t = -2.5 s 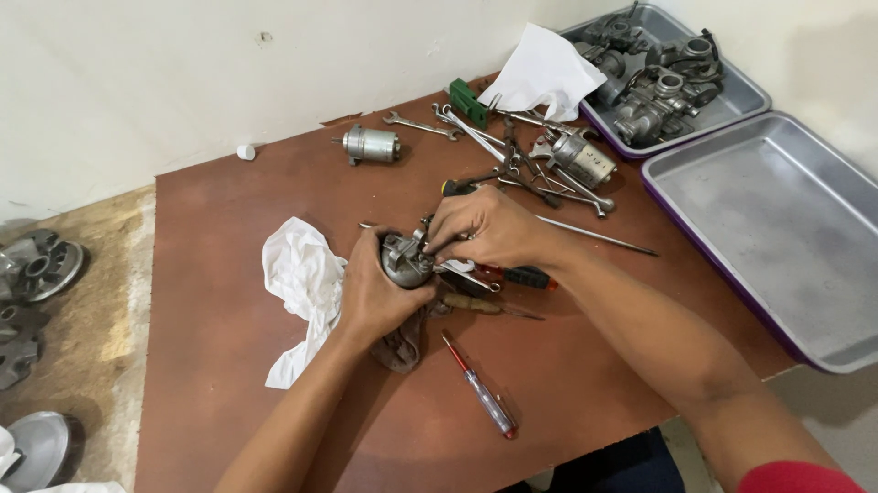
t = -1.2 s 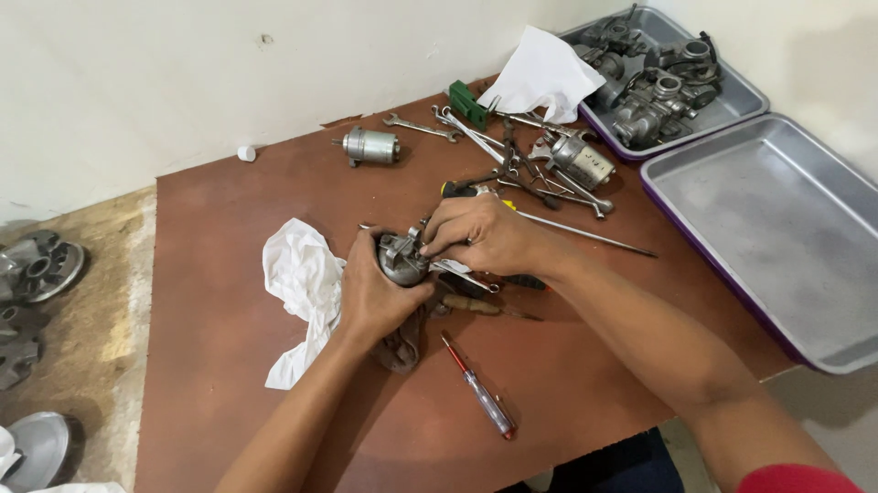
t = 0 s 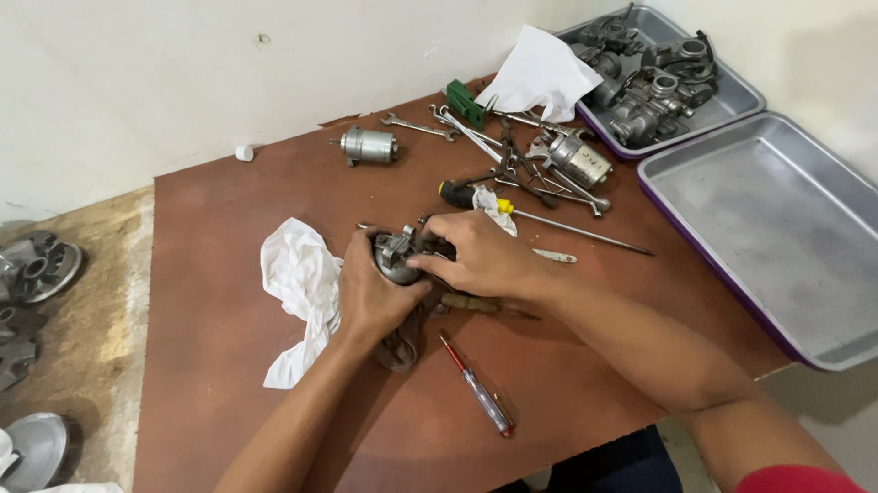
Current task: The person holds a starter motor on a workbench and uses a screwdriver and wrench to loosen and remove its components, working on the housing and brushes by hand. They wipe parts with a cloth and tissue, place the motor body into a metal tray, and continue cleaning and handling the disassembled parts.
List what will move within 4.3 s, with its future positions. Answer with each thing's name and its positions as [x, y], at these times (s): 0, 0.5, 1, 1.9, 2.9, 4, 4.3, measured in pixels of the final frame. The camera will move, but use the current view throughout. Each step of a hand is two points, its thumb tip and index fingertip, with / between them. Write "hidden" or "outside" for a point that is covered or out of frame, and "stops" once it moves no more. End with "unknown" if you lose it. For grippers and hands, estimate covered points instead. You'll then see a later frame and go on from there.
dark starter motor with gray end cap: [395, 257] [401, 259] [402, 259] [400, 258] [387, 260] [378, 274] [375, 265]
small dark wrench: [431, 246] [451, 225] [444, 241] [438, 243] [438, 249] [420, 236] [420, 229]
left hand: [433, 283]/[385, 232] [434, 283]/[385, 233] [435, 283]/[386, 232] [434, 284]/[385, 234] [416, 260]/[390, 245] [371, 236]/[369, 240] [375, 242]/[371, 239]
right hand: [416, 265]/[427, 250] [453, 238]/[436, 227] [445, 262]/[439, 246] [434, 251]/[429, 250] [428, 260]/[423, 254] [432, 240]/[428, 239] [431, 226]/[428, 233]

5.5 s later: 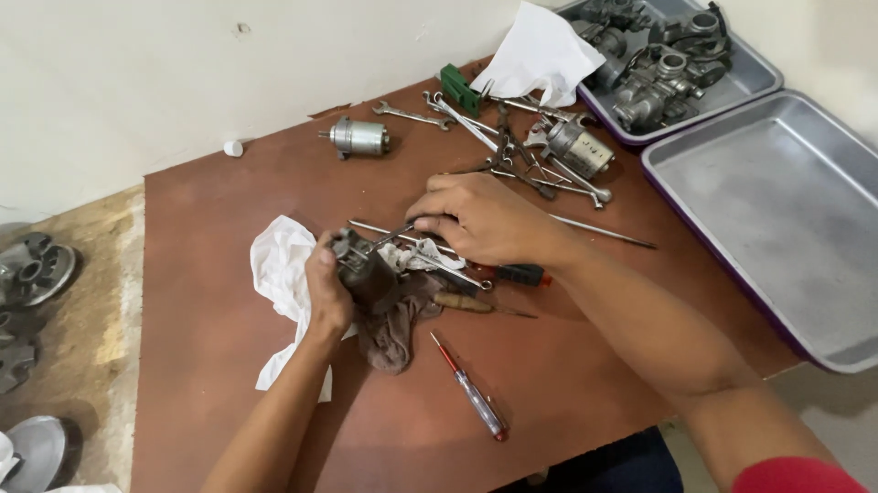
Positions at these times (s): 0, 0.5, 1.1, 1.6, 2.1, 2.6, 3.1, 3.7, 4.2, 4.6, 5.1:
small dark wrench: [399, 231] [405, 246] [407, 246] [411, 251] [393, 271] [398, 268] [389, 229] [384, 240] [390, 245] [411, 237] [401, 250]
left hand: [332, 252]/[357, 236] [346, 255]/[371, 237] [352, 257]/[373, 238] [368, 257]/[369, 238] [376, 252]/[374, 238] [364, 244]/[369, 236] [316, 236]/[351, 233] [328, 244]/[357, 243] [368, 269]/[389, 244] [360, 265]/[386, 243] [373, 273]/[386, 245]
right hand: [418, 224]/[422, 232] [421, 239]/[418, 244] [420, 240]/[420, 247] [421, 256]/[423, 263] [427, 296]/[430, 291] [428, 285]/[440, 288] [413, 221]/[407, 218] [402, 231]/[392, 229] [406, 236]/[393, 236] [420, 229]/[407, 231] [417, 238]/[407, 243]

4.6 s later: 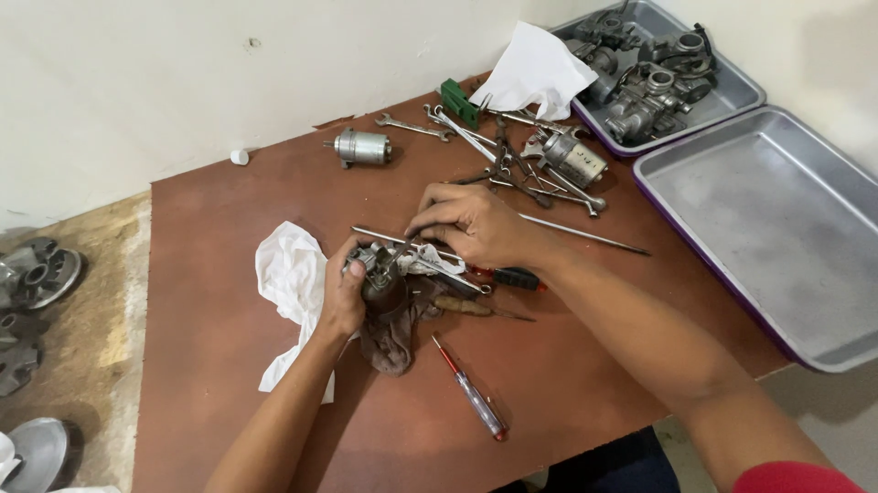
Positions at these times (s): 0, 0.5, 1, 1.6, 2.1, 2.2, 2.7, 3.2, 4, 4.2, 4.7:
small dark wrench: [416, 240] [405, 252] [410, 258] [404, 272] [410, 236] [411, 236] [407, 256] [400, 279] [412, 255] [414, 259] [424, 262]
left hand: [365, 268]/[389, 247] [377, 276]/[389, 249] [366, 264]/[383, 249] [351, 250]/[368, 256] [355, 259]/[378, 248] [359, 261]/[381, 246] [372, 270]/[390, 246] [358, 258]/[375, 248] [369, 265]/[381, 246] stops
right hand: [424, 233]/[411, 235] [421, 241]/[411, 246] [430, 258]/[425, 259] [424, 287]/[423, 274] [418, 242]/[425, 240] [419, 239]/[412, 238] [411, 262]/[404, 259] [408, 297]/[413, 284] [413, 263]/[407, 257] [410, 268]/[405, 260] [425, 273]/[426, 265]

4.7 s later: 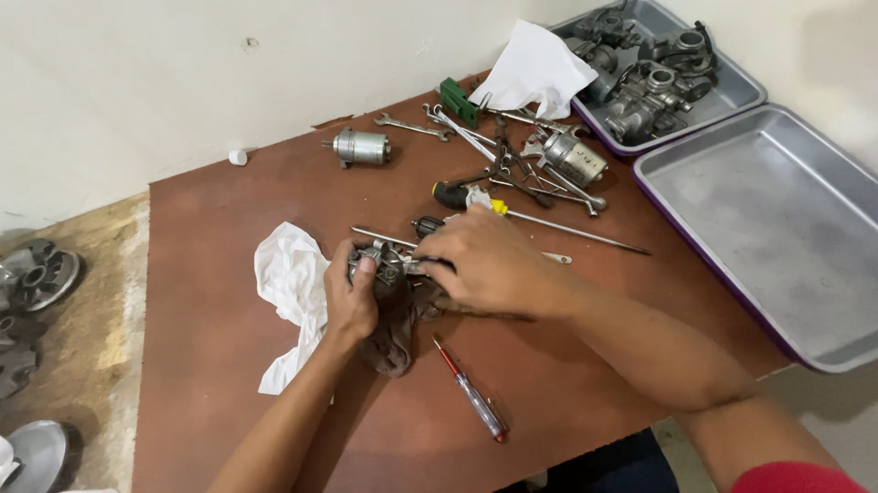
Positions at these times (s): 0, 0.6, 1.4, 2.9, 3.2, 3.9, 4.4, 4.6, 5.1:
left hand: [370, 263]/[379, 245] [381, 271]/[387, 247] [395, 283]/[397, 251] [381, 270]/[388, 249] [382, 271]/[390, 249] [380, 267]/[389, 247] stops

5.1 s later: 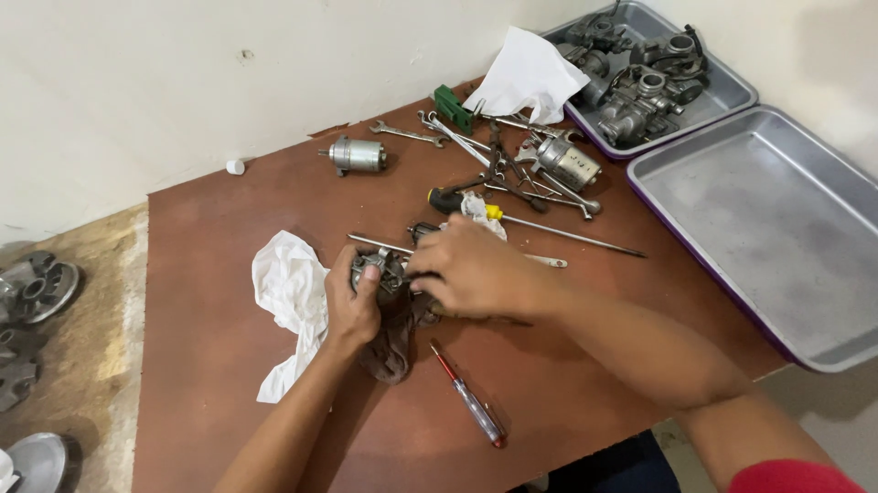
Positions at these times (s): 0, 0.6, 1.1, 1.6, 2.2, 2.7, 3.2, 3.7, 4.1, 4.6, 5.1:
small dark wrench: [416, 277] [425, 261] [422, 264] [427, 262] [416, 288] [424, 264] [421, 279] [423, 266] stops

